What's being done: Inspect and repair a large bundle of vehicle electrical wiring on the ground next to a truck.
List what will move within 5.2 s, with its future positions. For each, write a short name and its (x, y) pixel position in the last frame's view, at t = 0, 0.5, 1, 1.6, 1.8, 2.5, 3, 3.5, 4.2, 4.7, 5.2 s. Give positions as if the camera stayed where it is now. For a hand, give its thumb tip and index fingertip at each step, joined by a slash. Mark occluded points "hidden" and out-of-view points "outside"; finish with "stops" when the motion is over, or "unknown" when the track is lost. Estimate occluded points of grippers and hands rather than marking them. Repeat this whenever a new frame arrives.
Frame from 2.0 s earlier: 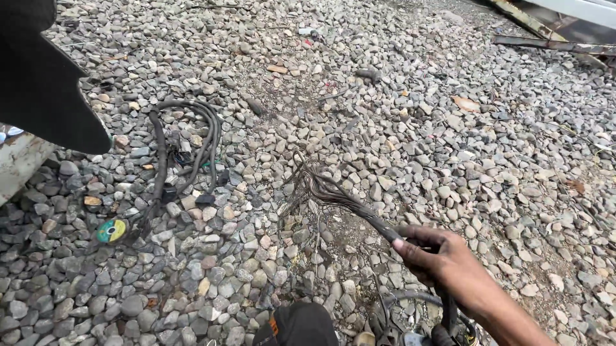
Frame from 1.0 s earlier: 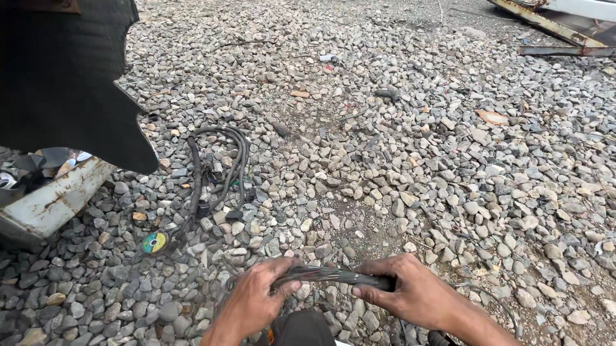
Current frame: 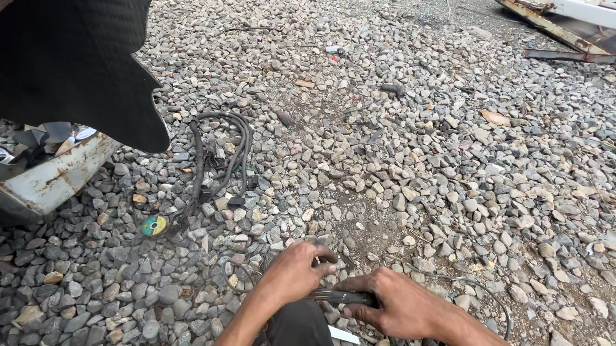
wiring harness with round grommet: (354, 299) (348, 289) (351, 301) (358, 282) (358, 281) (353, 318) (367, 286) (370, 283) (366, 295) (383, 295) (396, 284)
left hand: (333, 270)/(333, 264) (339, 295)/(346, 290) (314, 281)/(307, 294) (327, 305)/(323, 288) (353, 299)/(343, 274) (346, 211)/(336, 200) (351, 301)/(343, 273) (353, 279)/(347, 282) (332, 289)/(335, 294) (382, 306)/(374, 309) (364, 268)/(369, 260)
right hand: (346, 316)/(337, 294) (346, 299)/(335, 279) (344, 315)/(348, 303) (359, 292)/(349, 271) (359, 288)/(350, 275) (353, 336)/(354, 328) (366, 295)/(367, 287) (366, 295)/(367, 285) (368, 310)/(355, 292) (383, 306)/(365, 274) (395, 302)/(393, 304)

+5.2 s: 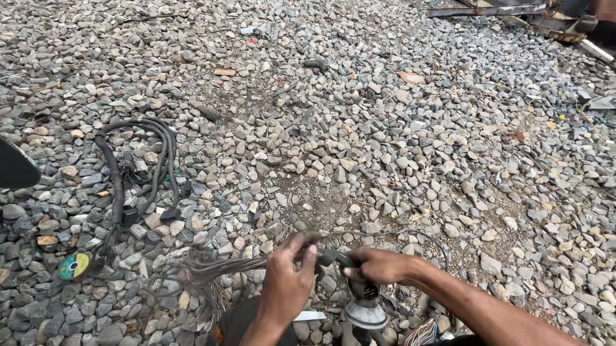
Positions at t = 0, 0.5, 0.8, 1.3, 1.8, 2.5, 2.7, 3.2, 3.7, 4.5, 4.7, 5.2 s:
wiring harness with round grommet: (345, 262) (350, 248) (350, 257) (359, 284) (358, 295) (352, 306) (356, 317) (364, 307) (357, 316) (359, 315) (359, 313) (351, 322)
left hand: (312, 253)/(316, 244) (335, 258)/(329, 262) (337, 261)/(300, 233) (324, 226)/(323, 214) (352, 293)/(338, 277) (336, 242)/(329, 249) (346, 248)/(362, 232) (349, 293)/(339, 274) (337, 298)/(339, 294) (341, 329)/(343, 323) (355, 284)/(352, 291) (352, 219)/(358, 208)
right hand: (346, 279)/(346, 280) (343, 255)/(345, 232) (342, 265)/(346, 243) (342, 279)/(342, 240) (348, 286)/(335, 260) (357, 320)/(355, 299) (354, 327)/(359, 305) (366, 316)/(372, 301) (360, 325)/(367, 312) (355, 332)/(366, 312) (347, 320)/(347, 307) (349, 330)/(350, 312)

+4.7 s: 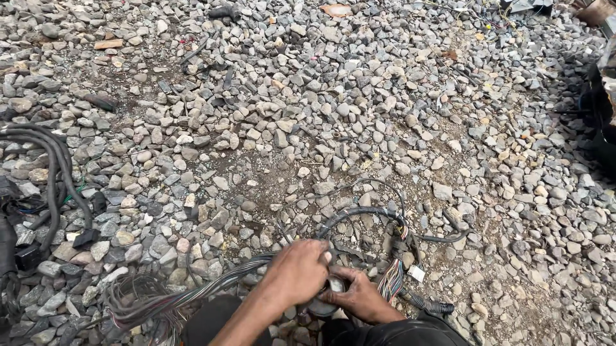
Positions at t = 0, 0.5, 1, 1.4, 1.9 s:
wiring harness with round grommet: (329, 290) (323, 297) (340, 255) (359, 229) (293, 226)
left hand: (319, 267)/(318, 273) (302, 193)/(307, 178) (329, 242)/(317, 222) (340, 223)/(340, 218) (260, 239)/(275, 249)
right hand: (318, 299)/(317, 280) (322, 309)/(320, 284) (356, 260)/(328, 261) (391, 223)/(380, 217) (281, 229)/(300, 186)

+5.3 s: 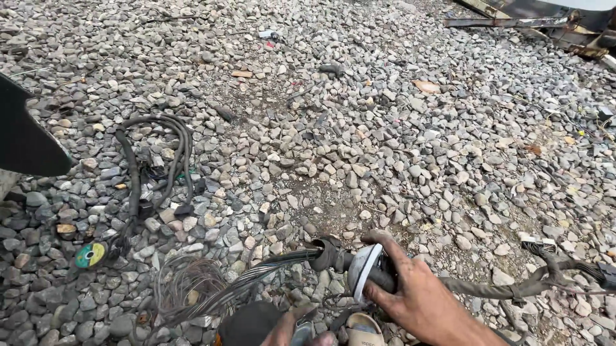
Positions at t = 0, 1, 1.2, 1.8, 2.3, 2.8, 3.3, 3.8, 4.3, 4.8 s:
wiring harness with round grommet: (362, 270) (351, 268) (359, 261) (372, 260) (361, 263) (353, 264) (364, 261) (353, 264) (391, 215) (399, 235)
utility knife: (303, 334) (338, 321) (345, 323) (329, 289) (333, 271) (318, 297) (319, 259) (318, 288) (322, 315) (279, 281)
left hand: (316, 316)/(313, 306) (354, 300)/(338, 268) (361, 305)/(347, 270) (349, 276)/(342, 253) (340, 273)/(331, 245) (320, 281)/(315, 272) (330, 261)/(319, 243) (325, 291)/(316, 280) (293, 342)/(286, 331) (289, 286)/(278, 292)
right hand: (365, 287)/(363, 239) (372, 285)/(357, 244) (381, 262)/(359, 233) (362, 259)/(370, 238) (362, 275)/(367, 234) (346, 274)/(356, 237) (355, 271)/(362, 234) (345, 281)/(355, 242) (380, 220)/(411, 194) (403, 235)/(415, 207)

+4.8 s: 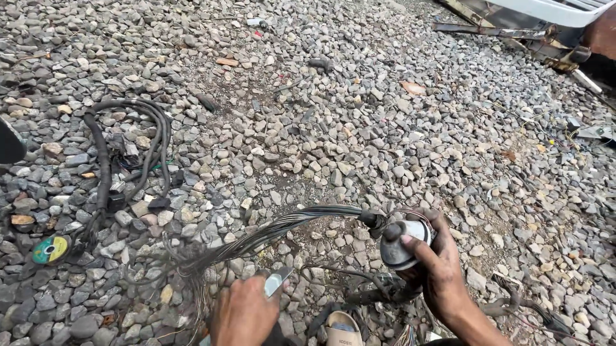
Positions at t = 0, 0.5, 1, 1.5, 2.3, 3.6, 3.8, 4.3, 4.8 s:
wiring harness with round grommet: (402, 242) (405, 250) (406, 254) (402, 255) (412, 254) (406, 259) (403, 264) (400, 273) (389, 324)
utility knife: (272, 284) (338, 279) (249, 279) (256, 248) (217, 253) (308, 294) (295, 264) (312, 251) (313, 273)
left hand: (282, 290)/(270, 295) (349, 279)/(340, 261) (335, 276)/(356, 243) (339, 261)/(363, 243) (302, 247)/(318, 232) (357, 277)/(353, 252) (335, 261)/(353, 236) (335, 263)/(327, 272) (345, 280)/(357, 272)
right hand: (409, 243)/(418, 213) (400, 240)/(410, 220) (402, 246)/(403, 225) (396, 245)/(401, 222) (405, 239)/(410, 216) (402, 250)/(402, 231) (396, 259)/(401, 224) (397, 274)/(384, 238) (390, 341)/(379, 278)

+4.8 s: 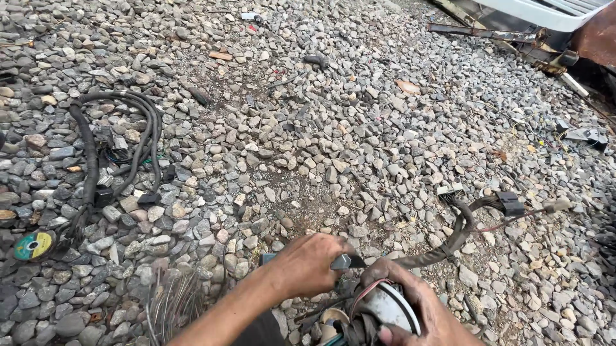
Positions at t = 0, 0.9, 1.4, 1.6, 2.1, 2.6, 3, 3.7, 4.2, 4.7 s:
wiring harness with round grommet: (383, 312) (374, 275) (370, 276) (371, 273) (369, 272) (374, 273) (379, 267) (376, 283) (376, 288) (379, 277)
utility knife: (308, 261) (237, 258) (251, 256) (244, 260) (219, 281) (216, 289) (203, 284) (259, 242) (238, 259) (230, 285)
left hand: (340, 269)/(352, 261) (331, 292)/(352, 266) (334, 294)/(348, 267) (340, 298)/(345, 274) (316, 294)/(329, 272) (317, 295)/(326, 272) (324, 278)/(326, 234) (344, 300)/(348, 291) (321, 325)/(335, 317) (344, 303)/(327, 270)
right hand: (385, 329)/(374, 267) (380, 265)/(381, 230) (373, 269)/(362, 239) (370, 263)/(358, 241) (368, 269)/(356, 242) (378, 265)/(366, 245) (388, 259)/(376, 232) (381, 275)/(367, 253) (382, 292)/(361, 259) (384, 275)/(369, 250)

